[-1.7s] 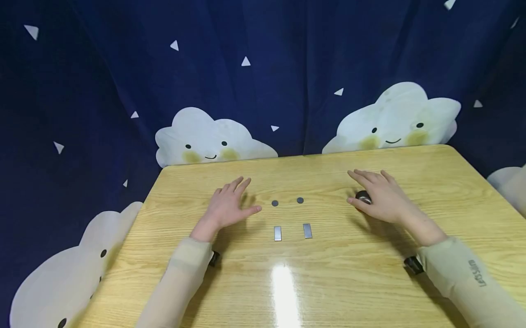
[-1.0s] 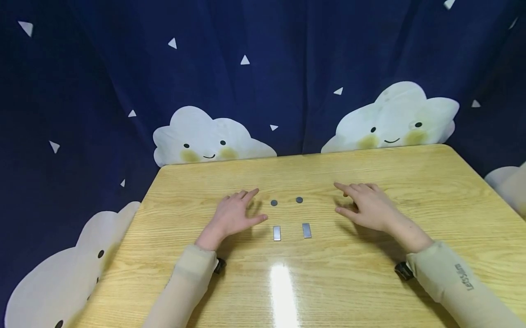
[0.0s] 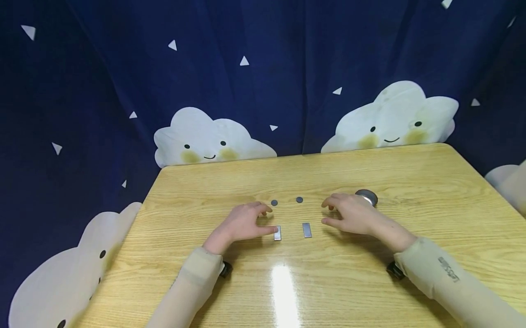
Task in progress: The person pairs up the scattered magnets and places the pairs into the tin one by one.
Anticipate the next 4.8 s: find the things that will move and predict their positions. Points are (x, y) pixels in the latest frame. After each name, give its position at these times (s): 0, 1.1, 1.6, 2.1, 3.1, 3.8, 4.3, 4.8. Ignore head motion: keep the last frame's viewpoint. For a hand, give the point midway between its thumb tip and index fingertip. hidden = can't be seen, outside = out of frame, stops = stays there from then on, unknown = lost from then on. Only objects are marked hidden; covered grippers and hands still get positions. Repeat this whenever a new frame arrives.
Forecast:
left hand: (277, 219) (283, 226) (284, 230) (284, 232) (284, 232) (286, 233) stops
right hand: (324, 213) (311, 224) (310, 225) (308, 228) stops

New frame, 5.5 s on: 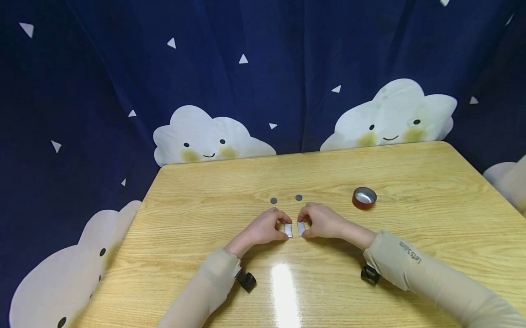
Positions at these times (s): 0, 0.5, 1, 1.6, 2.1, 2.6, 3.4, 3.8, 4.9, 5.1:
right hand: (303, 229) (303, 230) (301, 231) (301, 229) (305, 223) (317, 212) (338, 196) (348, 193) (360, 195) (361, 196)

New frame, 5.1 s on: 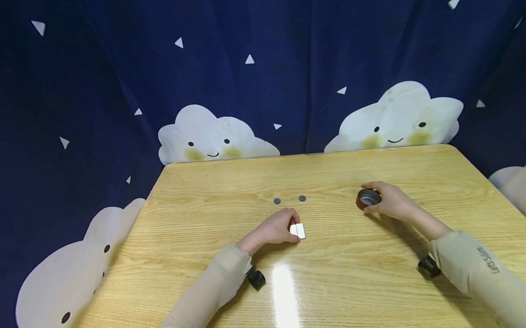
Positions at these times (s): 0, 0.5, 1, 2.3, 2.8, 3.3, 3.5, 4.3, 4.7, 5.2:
rectangular silver magnet: (293, 231) (294, 231) (293, 230) (296, 230) (300, 229) (307, 225) (309, 225) (319, 215) (324, 213) (333, 214)
rectangular silver magnet: (301, 231) (301, 231) (301, 230) (302, 229) (306, 225) (311, 220) (314, 219) (323, 209) (327, 207) (336, 207)
left hand: (300, 233) (301, 232) (301, 233) (303, 228) (304, 224) (309, 219) (310, 217) (320, 208) (325, 205) (333, 205)

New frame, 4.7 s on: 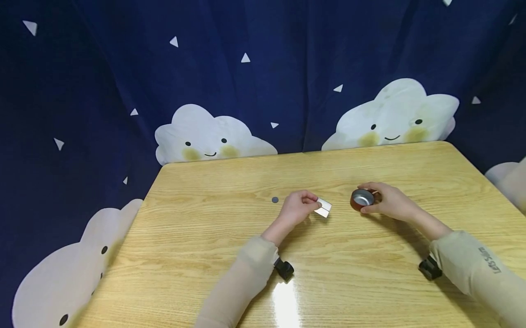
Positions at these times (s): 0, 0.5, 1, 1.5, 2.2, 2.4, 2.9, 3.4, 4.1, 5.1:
rectangular silver magnet: (321, 211) (331, 212) (336, 211) (339, 206) (345, 200) (347, 198) (351, 199) (353, 201) stops
rectangular silver magnet: (325, 205) (333, 205) (338, 204) (341, 199) (346, 193) (347, 192) (352, 192) (354, 193) (357, 195) (358, 195)
left hand: (322, 204) (331, 204) (336, 202) (338, 197) (343, 193) (344, 192) (350, 193) (351, 194) (355, 193) (357, 194)

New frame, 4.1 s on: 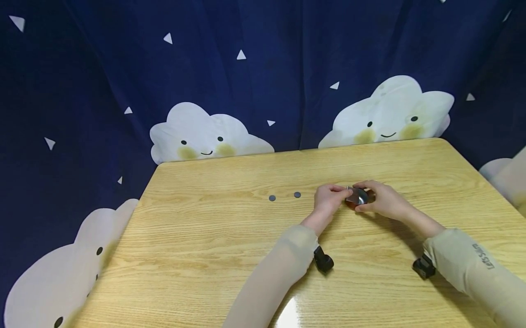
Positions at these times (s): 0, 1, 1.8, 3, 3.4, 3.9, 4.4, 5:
left hand: (352, 191) (354, 192) (353, 193) (354, 191) (350, 192) (337, 198) (316, 200) (297, 199)
right hand: (357, 196) (357, 197) (356, 197) (356, 197) (356, 198) (351, 193) (339, 190) (327, 189)

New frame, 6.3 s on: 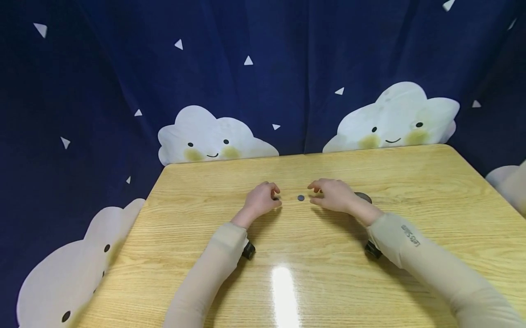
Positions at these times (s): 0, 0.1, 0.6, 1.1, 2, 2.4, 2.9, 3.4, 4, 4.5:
round dark gray magnet: (275, 199) (275, 199) (276, 200) (277, 202) (280, 204) (282, 204) (284, 203) (284, 203) stops
right hand: (311, 194) (310, 195) (304, 199) (302, 200) stops

